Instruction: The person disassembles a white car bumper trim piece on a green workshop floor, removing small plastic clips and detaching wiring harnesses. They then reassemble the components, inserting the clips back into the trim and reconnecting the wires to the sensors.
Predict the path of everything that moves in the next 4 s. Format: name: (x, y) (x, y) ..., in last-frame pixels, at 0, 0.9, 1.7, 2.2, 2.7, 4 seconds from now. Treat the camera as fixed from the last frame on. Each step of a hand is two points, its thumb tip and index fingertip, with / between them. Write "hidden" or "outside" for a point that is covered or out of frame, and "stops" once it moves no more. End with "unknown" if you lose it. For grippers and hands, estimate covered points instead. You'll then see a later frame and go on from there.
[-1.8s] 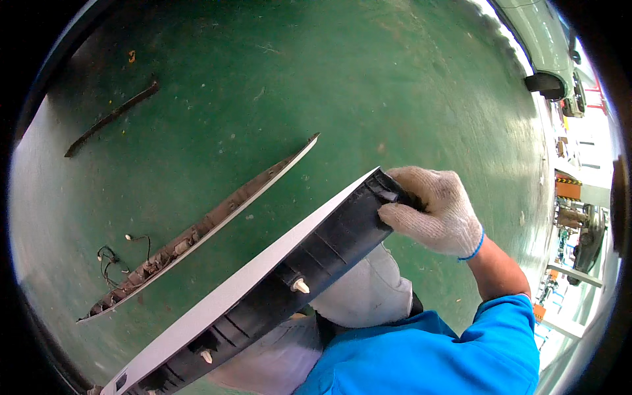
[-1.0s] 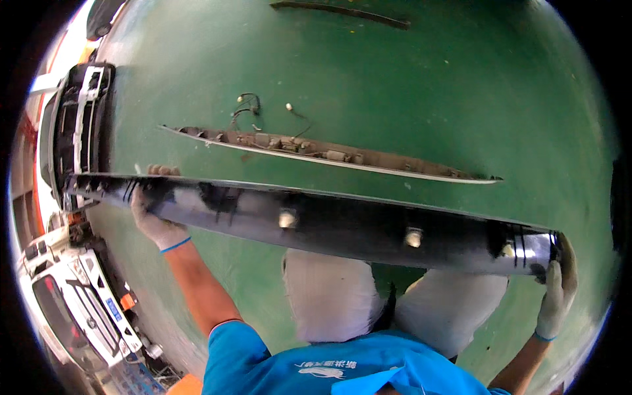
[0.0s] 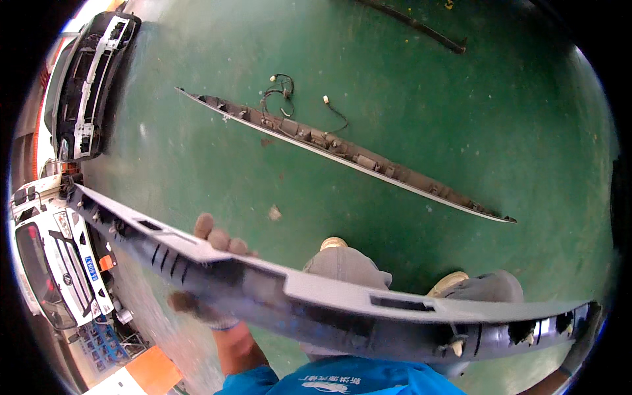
white trim panel with black backing and clips: (316, 308) (328, 357) (281, 342) stops
dusty white trim panel with wiring harness: (338, 150) (338, 150) (338, 148) (339, 156) (354, 163) (348, 161)
left hand: (172, 312)/(206, 216) (300, 379)/(296, 308) (285, 196)/(287, 192) (316, 145)/(318, 145) (332, 150)/(333, 154) (296, 133)/(280, 127)

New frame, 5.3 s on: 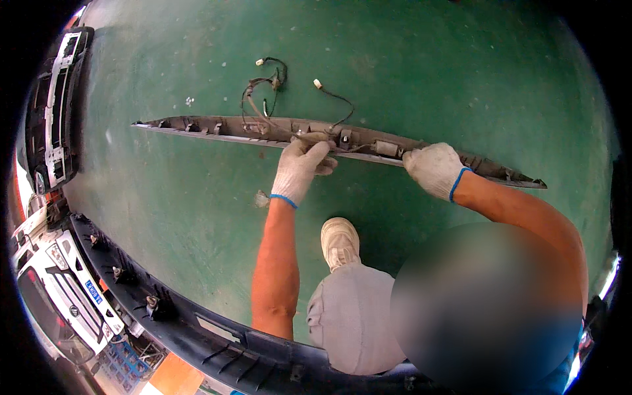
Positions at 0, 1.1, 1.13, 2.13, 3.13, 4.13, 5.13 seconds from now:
dusty white trim panel with wiring harness: (336, 139) (336, 153) (334, 158) (330, 160) (331, 160) (329, 159) (324, 156)
left hand: (325, 142)/(326, 140) (342, 171)/(329, 157) (340, 173)/(327, 159) (338, 178)/(332, 166) (345, 180)/(339, 173) (327, 168)/(327, 165) (284, 147)/(283, 138)
right hand: (422, 169)/(419, 166) (411, 182)/(410, 173) (411, 178)/(409, 166) (392, 185)/(392, 177) stops

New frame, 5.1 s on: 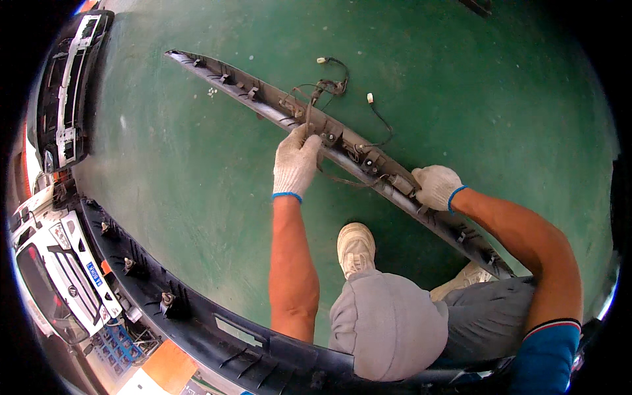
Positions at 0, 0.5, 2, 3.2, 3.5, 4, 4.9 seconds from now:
left hand: (314, 138)/(312, 130) (301, 143)/(291, 123) (314, 146)/(310, 137) (378, 178)/(343, 152) (352, 176)/(328, 163) (384, 184)/(381, 172) (391, 187)/(388, 170)

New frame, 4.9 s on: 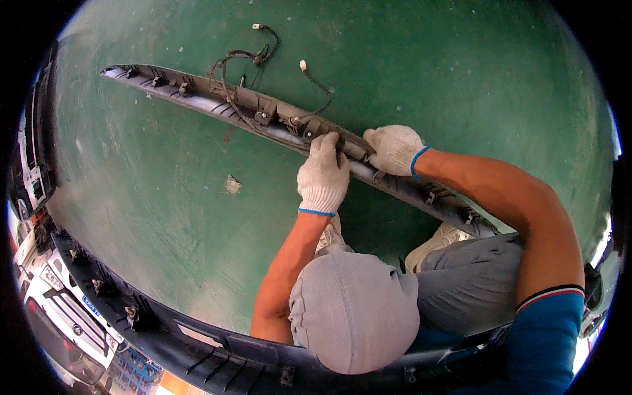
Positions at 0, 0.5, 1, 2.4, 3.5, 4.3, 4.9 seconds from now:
left hand: (340, 153)/(334, 135) (356, 158)/(345, 137) (373, 155)/(354, 132) (373, 150)/(358, 115) (337, 149)/(330, 138) (346, 147)/(341, 133) (343, 147)/(337, 134)
right hand: (376, 155)/(376, 146) (382, 151)/(380, 139) (405, 162)/(393, 149) (407, 155)/(401, 150) (412, 155)/(404, 151) (409, 155)/(404, 153) (405, 160)/(403, 157)

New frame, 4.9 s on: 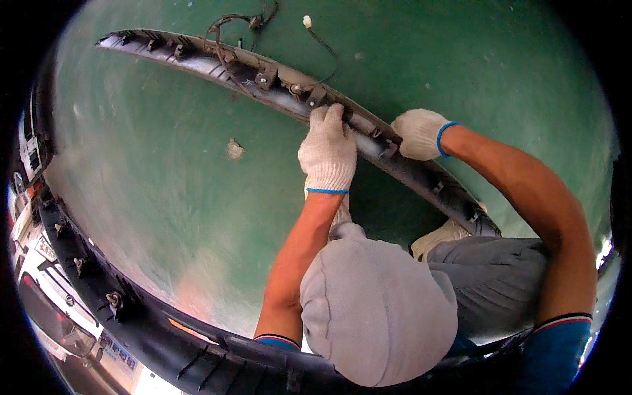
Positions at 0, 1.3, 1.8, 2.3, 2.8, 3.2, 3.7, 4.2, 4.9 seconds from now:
left hand: (344, 124)/(340, 110) (347, 118)/(344, 109) (349, 118)/(344, 113) (345, 115)/(339, 101) (341, 121)/(329, 117) (348, 117)/(351, 106) (350, 117)/(354, 116) (353, 113)/(355, 113) (352, 121)/(351, 113)
right hand: (410, 146)/(408, 142) (410, 144)/(408, 136) (407, 143)/(400, 126) (408, 136)/(396, 129) (410, 136)/(395, 128) (409, 139)/(396, 130) (388, 128)/(390, 117) (389, 127)/(390, 113) (376, 129)/(388, 115)

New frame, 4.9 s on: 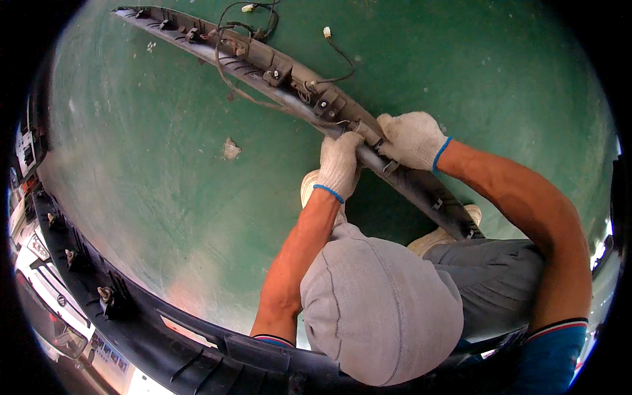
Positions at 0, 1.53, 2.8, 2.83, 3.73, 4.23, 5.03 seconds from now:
left hand: (359, 135)/(357, 126) (363, 130)/(370, 135) (359, 122)/(364, 124) (358, 122)/(364, 124) (362, 122)/(370, 125) (362, 123)/(370, 125) (377, 127)/(368, 125)
right hand: (381, 143)/(393, 129) (389, 145)/(399, 139) (395, 138)/(406, 131) (394, 138)/(406, 131) (391, 141)/(403, 124) (392, 138)/(405, 125) (389, 138)/(399, 124)

